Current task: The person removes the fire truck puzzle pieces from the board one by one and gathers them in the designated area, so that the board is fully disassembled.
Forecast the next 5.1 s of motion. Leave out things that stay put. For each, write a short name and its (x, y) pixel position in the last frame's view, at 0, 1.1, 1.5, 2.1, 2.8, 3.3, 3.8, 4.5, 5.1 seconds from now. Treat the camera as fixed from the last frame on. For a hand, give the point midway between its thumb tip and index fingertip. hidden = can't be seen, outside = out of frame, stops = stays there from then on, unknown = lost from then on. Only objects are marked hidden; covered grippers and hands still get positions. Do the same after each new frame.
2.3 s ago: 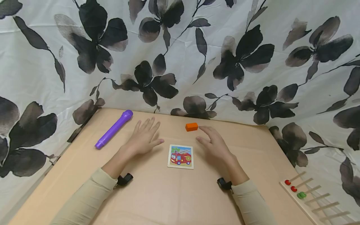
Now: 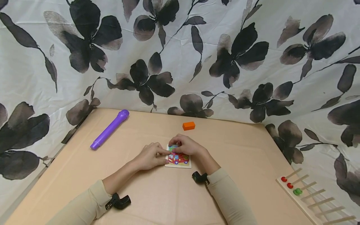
green and blue puzzle piece: (172, 148) (172, 148) (172, 148) (172, 148) (172, 148) (172, 147) (173, 146) (180, 144) (196, 140)
right hand: (169, 149) (169, 150) (169, 149) (169, 149) (168, 149) (170, 147) (171, 145) (180, 141) (195, 137)

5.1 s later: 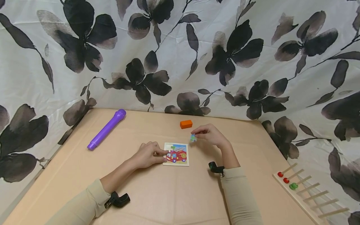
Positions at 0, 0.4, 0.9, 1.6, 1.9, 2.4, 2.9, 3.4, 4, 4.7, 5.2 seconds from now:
green and blue puzzle piece: (193, 137) (198, 138) (200, 141) stops
right hand: (192, 135) (198, 135) (199, 138) (200, 140) (200, 139) (200, 139) (200, 140) (198, 134) (186, 134) (175, 141) (172, 145)

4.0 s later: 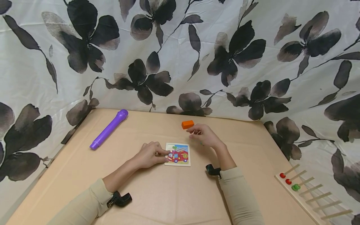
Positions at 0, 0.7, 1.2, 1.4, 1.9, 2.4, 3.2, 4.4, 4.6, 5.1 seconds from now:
light blue puzzle piece with green tab: (179, 147) (179, 147) (179, 147) (179, 147) (177, 147) (177, 147) (177, 146) (178, 144) (180, 142) (188, 136)
right hand: (187, 134) (177, 141) (174, 145) (174, 146) (173, 149) (173, 149) (173, 148) (177, 143) (179, 141) (188, 135)

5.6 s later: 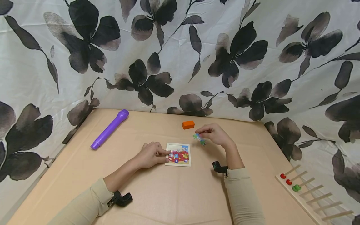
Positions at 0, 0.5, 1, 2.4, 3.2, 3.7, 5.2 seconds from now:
light blue puzzle piece with green tab: (197, 136) (205, 138) (211, 140) stops
right hand: (197, 134) (205, 135) (211, 137) (211, 141) (211, 141) (209, 135) (185, 141)

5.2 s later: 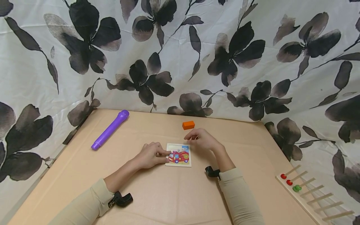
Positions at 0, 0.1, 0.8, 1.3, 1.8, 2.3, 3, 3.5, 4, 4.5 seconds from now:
right hand: (186, 141) (185, 143) (182, 149) (182, 151) (182, 151) (182, 151) (182, 150) (183, 147) (186, 145) (189, 140)

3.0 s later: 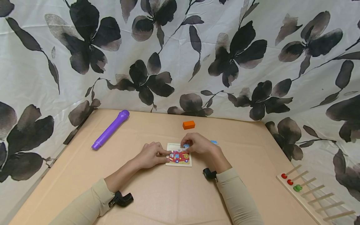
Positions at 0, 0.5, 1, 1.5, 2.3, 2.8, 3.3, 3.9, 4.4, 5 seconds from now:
blue puzzle piece with red tab: (186, 146) (186, 147) (187, 147) (190, 143) (206, 137) (214, 137) (219, 138) (223, 142) stops
right hand: (181, 150) (183, 148) (186, 145) (189, 141) (205, 134) (213, 133) (218, 135) (223, 139) stops

